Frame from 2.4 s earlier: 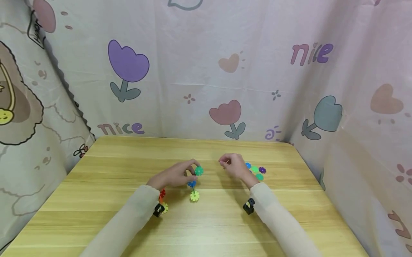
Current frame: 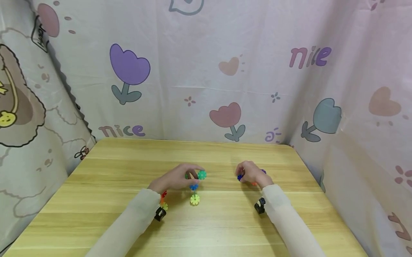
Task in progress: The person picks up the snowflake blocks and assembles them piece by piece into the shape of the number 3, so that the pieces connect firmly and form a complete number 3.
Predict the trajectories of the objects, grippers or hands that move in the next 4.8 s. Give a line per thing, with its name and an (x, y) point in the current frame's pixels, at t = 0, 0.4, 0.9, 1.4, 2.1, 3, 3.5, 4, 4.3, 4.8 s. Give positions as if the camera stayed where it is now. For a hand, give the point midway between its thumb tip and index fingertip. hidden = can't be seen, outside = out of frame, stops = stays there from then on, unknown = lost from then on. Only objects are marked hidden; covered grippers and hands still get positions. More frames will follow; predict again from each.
dark blue snowflake block: (239, 177) (240, 178) (226, 174) (215, 173) (210, 173) (207, 173) (206, 171) stops
right hand: (235, 180) (233, 182) (223, 176) (211, 175) (206, 176) stops

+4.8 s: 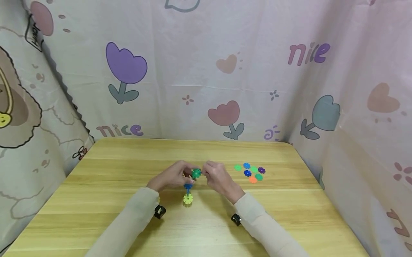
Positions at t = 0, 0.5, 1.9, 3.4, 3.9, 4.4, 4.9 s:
multicolored snowflake block assembly: (182, 187) (183, 185) (180, 182) (186, 176) stops
dark blue snowflake block: (203, 169) (203, 167) (197, 161) (190, 152) (194, 153) (195, 154) (195, 158)
light green snowflake block: (238, 167) (238, 167) (234, 168) (220, 157) (206, 150) (201, 150) (199, 155)
left hand: (194, 179) (195, 178) (194, 164) (189, 153) (192, 155) (193, 156) (193, 163)
right hand: (202, 175) (201, 172) (229, 172) (215, 156) (202, 148) (196, 147) (194, 152)

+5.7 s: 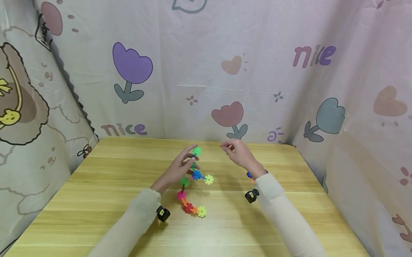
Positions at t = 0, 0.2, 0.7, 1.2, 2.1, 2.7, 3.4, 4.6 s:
light blue snowflake block: (249, 167) (249, 167) (249, 167) (249, 167) (248, 168) (246, 169) (240, 165) (220, 152)
right hand: (217, 148) (225, 152) (237, 159) (244, 165) (244, 169) (244, 168) (237, 164) (215, 151)

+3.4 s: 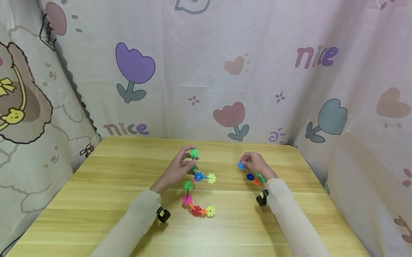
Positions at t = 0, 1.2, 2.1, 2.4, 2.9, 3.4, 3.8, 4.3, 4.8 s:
multicolored snowflake block assembly: (193, 181) (195, 182) (196, 180) (197, 180) (197, 182) (202, 182) (199, 182) (197, 185) (196, 185)
light green snowflake block: (194, 153) (198, 154) (201, 152) (201, 152) (201, 154) (203, 153) (197, 154) (195, 156) (195, 158)
light blue snowflake block: (241, 165) (221, 152) (208, 149) (208, 149) (207, 151) (205, 151) (203, 151) (199, 152) (198, 152)
left hand: (191, 154) (195, 155) (197, 154) (199, 155) (198, 156) (202, 156) (197, 156) (193, 153) (192, 152)
right hand: (238, 164) (217, 151) (204, 150) (203, 150) (204, 151) (204, 151) (221, 149) (242, 169) (247, 180)

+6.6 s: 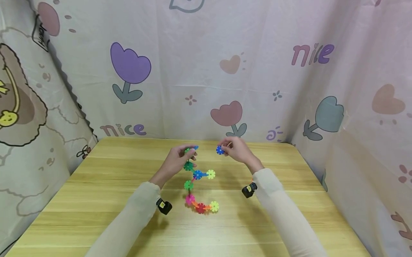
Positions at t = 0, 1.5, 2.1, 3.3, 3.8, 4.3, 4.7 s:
dark blue snowflake block: (220, 150) (203, 144) (202, 145) (201, 146) (203, 142) (202, 147) (202, 146)
right hand: (216, 148) (198, 141) stops

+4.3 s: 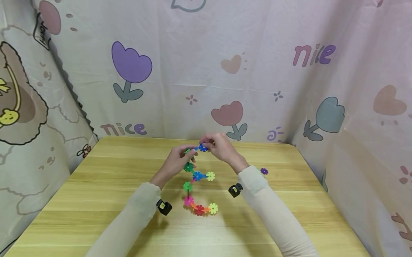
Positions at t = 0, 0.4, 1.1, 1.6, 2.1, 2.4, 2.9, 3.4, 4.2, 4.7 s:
light green snowflake block: (188, 153) (188, 153) (189, 153) (188, 153) (189, 154) (189, 153) (190, 154) (186, 155) (182, 157) (181, 157)
dark blue snowflake block: (203, 147) (203, 146) (203, 147) (203, 147) (201, 149) (201, 149) (202, 148) (197, 149) (192, 149) (191, 148)
right hand: (197, 145) (197, 144) (197, 144) (197, 144) (196, 147) (195, 146) (196, 146) (207, 143) (249, 162) (255, 173)

